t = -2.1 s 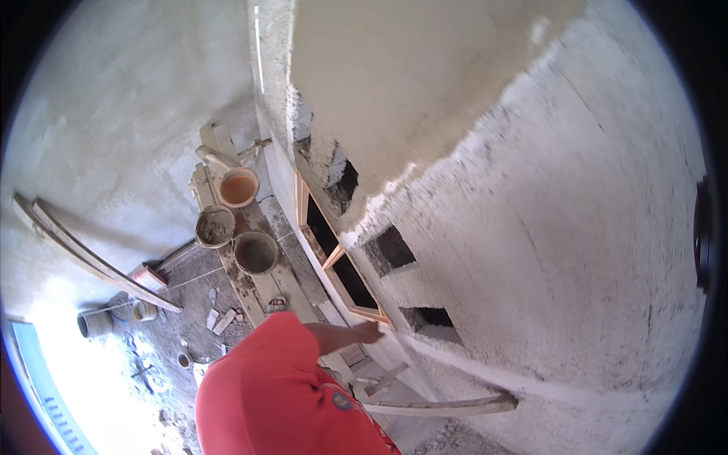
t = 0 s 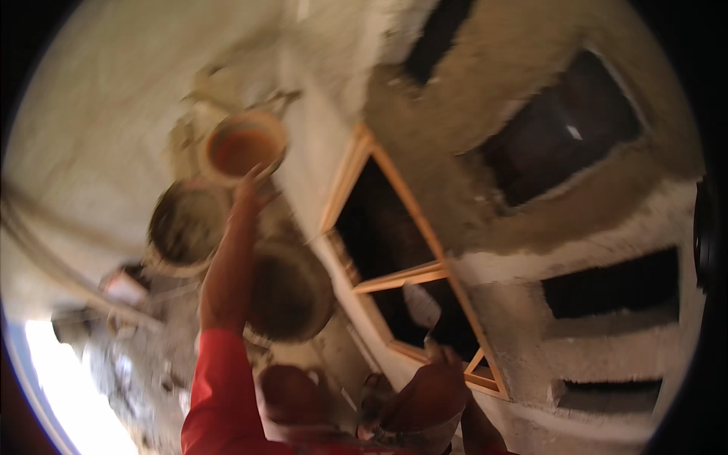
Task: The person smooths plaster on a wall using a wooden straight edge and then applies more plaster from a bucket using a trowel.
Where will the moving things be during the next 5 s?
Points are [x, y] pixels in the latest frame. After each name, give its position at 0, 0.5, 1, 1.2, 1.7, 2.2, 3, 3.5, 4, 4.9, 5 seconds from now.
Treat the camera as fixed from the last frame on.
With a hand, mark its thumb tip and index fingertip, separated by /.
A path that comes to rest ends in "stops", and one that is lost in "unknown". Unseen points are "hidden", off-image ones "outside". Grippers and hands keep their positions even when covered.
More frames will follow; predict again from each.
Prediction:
orange water bucket: [245, 148] [275, 155] [317, 164] [316, 187] [231, 323] [210, 361] [230, 341] [220, 264] [280, 137] [263, 154] [266, 156]
metal trowel with wooden handle: [424, 313] [462, 364] [453, 352] [445, 346] [429, 318] [409, 314] [419, 328] [418, 325] [453, 360] [452, 374] [452, 370]
left hand: [258, 168]/[260, 167] [271, 174]/[269, 175] [283, 179]/[289, 180] [256, 200]/[262, 196] [164, 351]/[168, 336] [159, 385]/[159, 373] [168, 359]/[170, 344] [160, 296]/[166, 277] [267, 152]/[267, 151] [267, 173]/[262, 182] [269, 177]/[269, 184]
right hand: [435, 356]/[437, 346] [460, 414]/[454, 408] [439, 393]/[439, 385] [434, 388]/[435, 379] [433, 363]/[436, 351] [430, 361]/[437, 348] [421, 375]/[429, 363] [417, 378]/[425, 367] [400, 399]/[407, 389] [392, 406]/[398, 398] [399, 404]/[405, 397]

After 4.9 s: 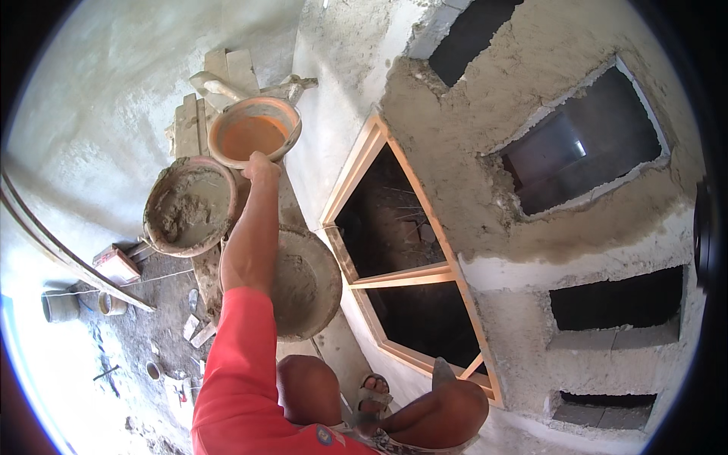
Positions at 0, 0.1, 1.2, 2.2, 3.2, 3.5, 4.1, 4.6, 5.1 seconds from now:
dark plaster-coated bucket with thin plaster: [298, 284] [298, 284] [278, 290] [289, 288] [298, 297] [297, 295] [296, 308] [288, 305] [290, 303]
metal trowel with wooden handle: [444, 373] [444, 369] [323, 267] [293, 248] [312, 304] [308, 303] [312, 272] [310, 308] [301, 279]
left hand: [256, 155]/[250, 165] [258, 159]/[257, 167] [246, 306]/[241, 294] [268, 302]/[255, 281] [273, 313]/[262, 291] [270, 311]/[258, 288] [268, 322]/[259, 299] [258, 320]/[251, 296] [261, 317]/[254, 294]
right hand: [382, 406]/[387, 398] [389, 405]/[394, 396] [343, 267]/[341, 264] [328, 255]/[334, 254] [335, 313]/[337, 303] [344, 321]/[338, 312] [348, 290]/[344, 280] [352, 318]/[341, 304] [343, 287]/[340, 280]

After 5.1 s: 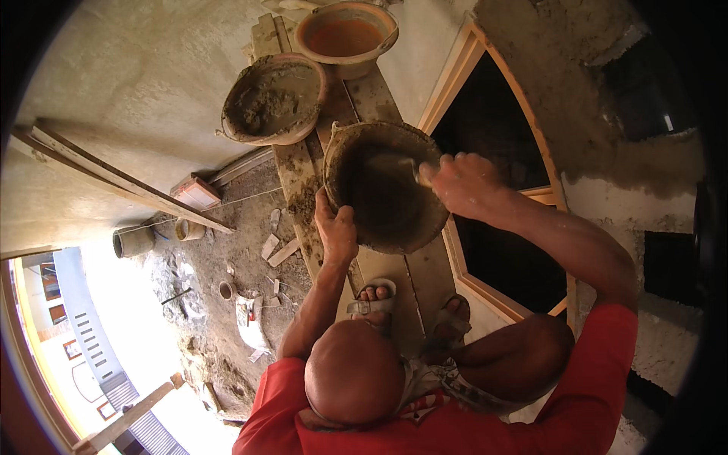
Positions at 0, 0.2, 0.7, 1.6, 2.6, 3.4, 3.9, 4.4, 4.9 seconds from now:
metal trowel with wooden handle: [398, 166] [399, 148] [401, 199] [406, 195] [393, 163] [401, 185] [398, 201] [394, 147] [439, 196]
right hand: [445, 179]/[442, 171] [431, 168]/[433, 166] [420, 208]/[431, 211] [437, 217]/[433, 205] [423, 184]/[424, 179] [428, 207]/[427, 200] [437, 226]/[434, 217] [431, 174]/[428, 164] [420, 206]/[429, 203]

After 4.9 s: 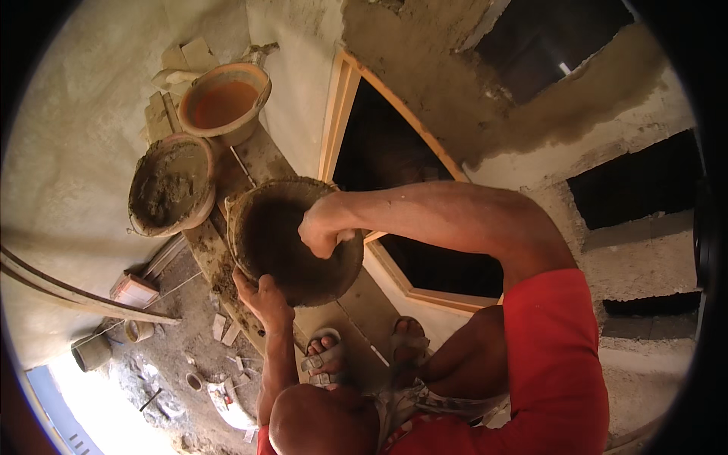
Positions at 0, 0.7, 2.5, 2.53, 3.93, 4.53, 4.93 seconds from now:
metal trowel with wooden handle: [344, 235] [300, 262] [299, 211] [301, 214] [310, 257] [308, 261] [303, 215]
right hand: [327, 252]/[337, 245] [345, 274]/[345, 271] [336, 225]/[342, 223] [336, 232]/[341, 228] [343, 262]/[346, 257] [344, 266]/[346, 261] [338, 231]/[338, 227]

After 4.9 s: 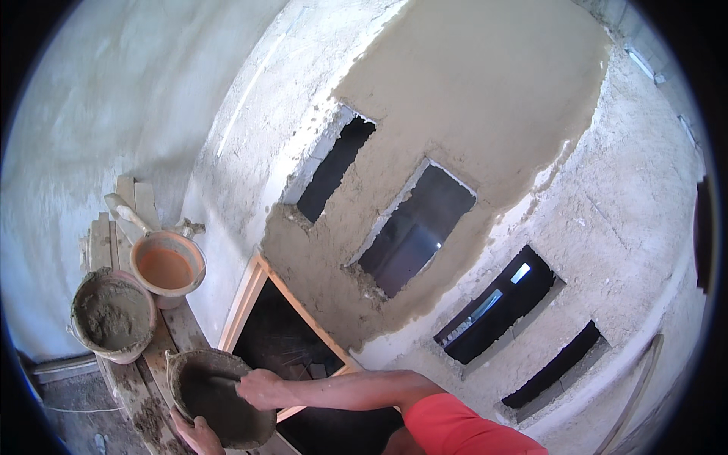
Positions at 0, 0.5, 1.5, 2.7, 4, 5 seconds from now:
dark plaster-coated bucket with thin plaster: [221, 397] [222, 398] [219, 395] [216, 397] [221, 400] [252, 411]
metal trowel with wooden handle: [225, 382] [224, 370] [225, 407] [225, 404] [230, 414] [268, 389]
left hand: [197, 421]/[172, 401] [199, 421]/[173, 403] [197, 414]/[175, 399] [192, 419]/[167, 404] [200, 424]/[185, 402] [225, 425]/[218, 403]
right hand: [255, 398]/[255, 395] [253, 385]/[253, 380] [251, 410]/[252, 405] [250, 415]/[248, 411] [265, 423]/[262, 416] [308, 394]/[305, 387]

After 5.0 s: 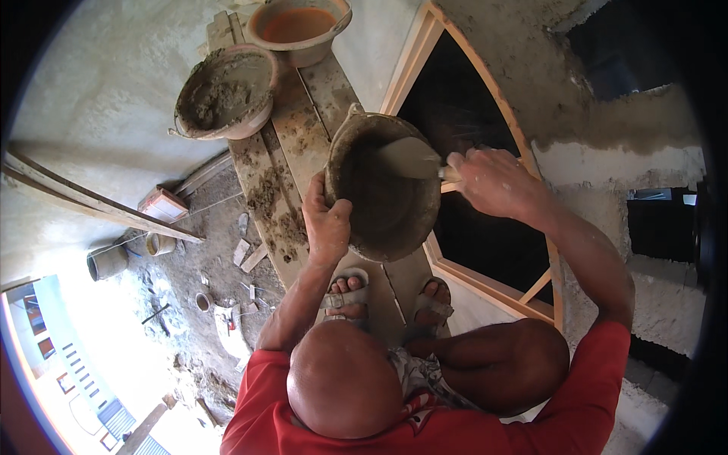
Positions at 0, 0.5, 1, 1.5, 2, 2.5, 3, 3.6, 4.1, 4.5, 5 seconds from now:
metal trowel with wooden handle: [414, 160] [428, 218] [400, 200] [459, 198] [594, 205] [411, 214] [387, 200] [434, 184] [582, 186] [412, 196] [393, 196]
left hand: [342, 203]/[341, 172] [352, 201]/[353, 167] [344, 201]/[341, 166] [333, 204]/[332, 169] [348, 199]/[350, 166] [348, 202]/[348, 166] [342, 198]/[335, 164] [327, 197]/[319, 161] [334, 194]/[333, 159] [348, 197]/[341, 159] [338, 199]/[333, 164]
right hand: [463, 182]/[463, 170] [434, 228]/[441, 212] [440, 229]/[446, 212] [518, 251]/[523, 224] [591, 231]/[599, 207] [447, 221]/[439, 206] [434, 231]/[432, 207] [500, 228]/[503, 197] [577, 205]/[582, 182] [444, 214]/[433, 193] [440, 225]/[438, 202]

